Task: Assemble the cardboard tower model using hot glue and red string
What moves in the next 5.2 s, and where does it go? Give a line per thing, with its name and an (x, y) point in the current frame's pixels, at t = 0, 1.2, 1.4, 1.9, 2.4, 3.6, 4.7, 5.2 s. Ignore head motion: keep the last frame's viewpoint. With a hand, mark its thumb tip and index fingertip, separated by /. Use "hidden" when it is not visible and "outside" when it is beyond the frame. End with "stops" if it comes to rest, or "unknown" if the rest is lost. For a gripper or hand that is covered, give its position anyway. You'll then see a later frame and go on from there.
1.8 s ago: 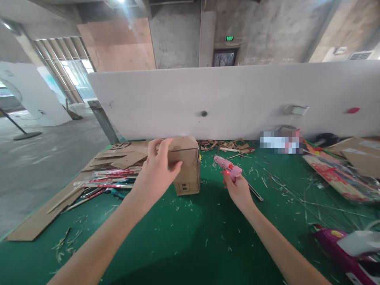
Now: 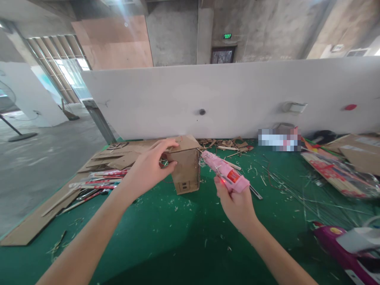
pink hot glue gun: (226, 173) (204, 175) (202, 175) (198, 175) (194, 174) (209, 174) (204, 175) (213, 174)
right hand: (216, 179)/(219, 190) (198, 183)/(198, 184) (196, 183)/(197, 184) (193, 183)/(194, 184) (188, 183)/(189, 185) (202, 181)/(202, 183) (199, 182)/(197, 183) (205, 181)/(205, 185)

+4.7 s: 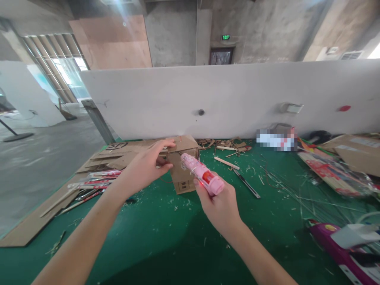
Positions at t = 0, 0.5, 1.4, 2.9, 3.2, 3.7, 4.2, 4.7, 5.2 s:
pink hot glue gun: (203, 174) (212, 173) (222, 174) (213, 170) (223, 190) stops
right hand: (198, 181)/(196, 182) (204, 180)/(204, 184) (214, 179)/(214, 182) (215, 172)/(224, 162) (213, 163)/(215, 145) (190, 157)/(184, 149) (190, 154)/(183, 150) (190, 154)/(182, 149) (192, 157)/(185, 137)

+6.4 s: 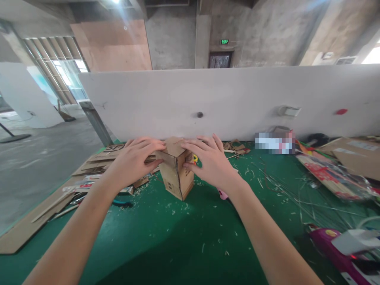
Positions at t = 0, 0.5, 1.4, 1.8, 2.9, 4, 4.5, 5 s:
right hand: (186, 162)/(181, 146) (186, 162)/(180, 147) (181, 165)/(180, 148) (173, 171)/(176, 149) (174, 169)/(174, 150) (176, 170)/(180, 160) stops

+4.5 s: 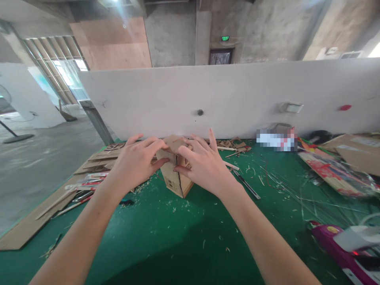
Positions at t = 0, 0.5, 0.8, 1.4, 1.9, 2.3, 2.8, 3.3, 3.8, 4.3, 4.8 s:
right hand: (176, 167)/(180, 157) (176, 167)/(181, 158) (175, 167)/(180, 158) (174, 166)/(179, 158) (175, 166)/(180, 158) (175, 166)/(181, 158) (175, 167)/(180, 157) (179, 168)/(175, 145) (188, 161)/(184, 145) (189, 159)/(183, 146) (196, 160)/(189, 134)

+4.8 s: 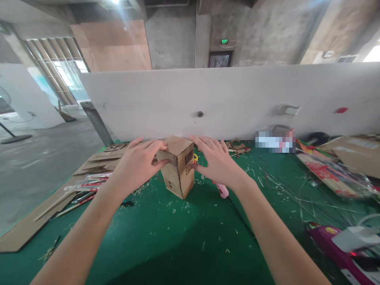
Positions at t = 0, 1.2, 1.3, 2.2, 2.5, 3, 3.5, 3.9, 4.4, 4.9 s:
cardboard tower model: (178, 167) (179, 167) (178, 167) (182, 167) (183, 167) (180, 164) (180, 165) (181, 165) (185, 189) (185, 196)
pink hot glue gun: (221, 188) (215, 162) (227, 175) stops
left hand: (167, 160)/(167, 151) (167, 159)/(168, 150) (167, 159)/(168, 150) (173, 169)/(171, 133) (176, 163)/(163, 132) (165, 155)/(158, 135) (180, 168)/(166, 135) (181, 168)/(171, 139) (176, 161)/(173, 144) (179, 166)/(179, 149)
right hand: (196, 161)/(190, 136) (200, 162)/(204, 149) (196, 165)/(199, 150) unknown

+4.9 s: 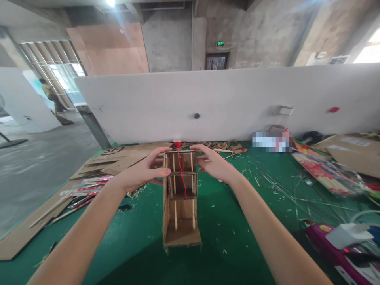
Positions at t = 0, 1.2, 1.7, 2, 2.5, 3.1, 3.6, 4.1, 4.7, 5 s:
cardboard tower model: (181, 198) (184, 203) stops
left hand: (173, 169)/(174, 151) (173, 174)/(176, 155) (175, 174)/(177, 157) (175, 175)/(178, 156) (176, 175)/(177, 156) (175, 177)/(177, 157) stops
right hand: (196, 160)/(188, 150) (194, 162)/(189, 156) (197, 163)/(190, 157) (198, 164)/(190, 157) (202, 158)/(203, 157) (192, 188)/(178, 176) (189, 180)/(180, 172) (188, 179)/(178, 170) stops

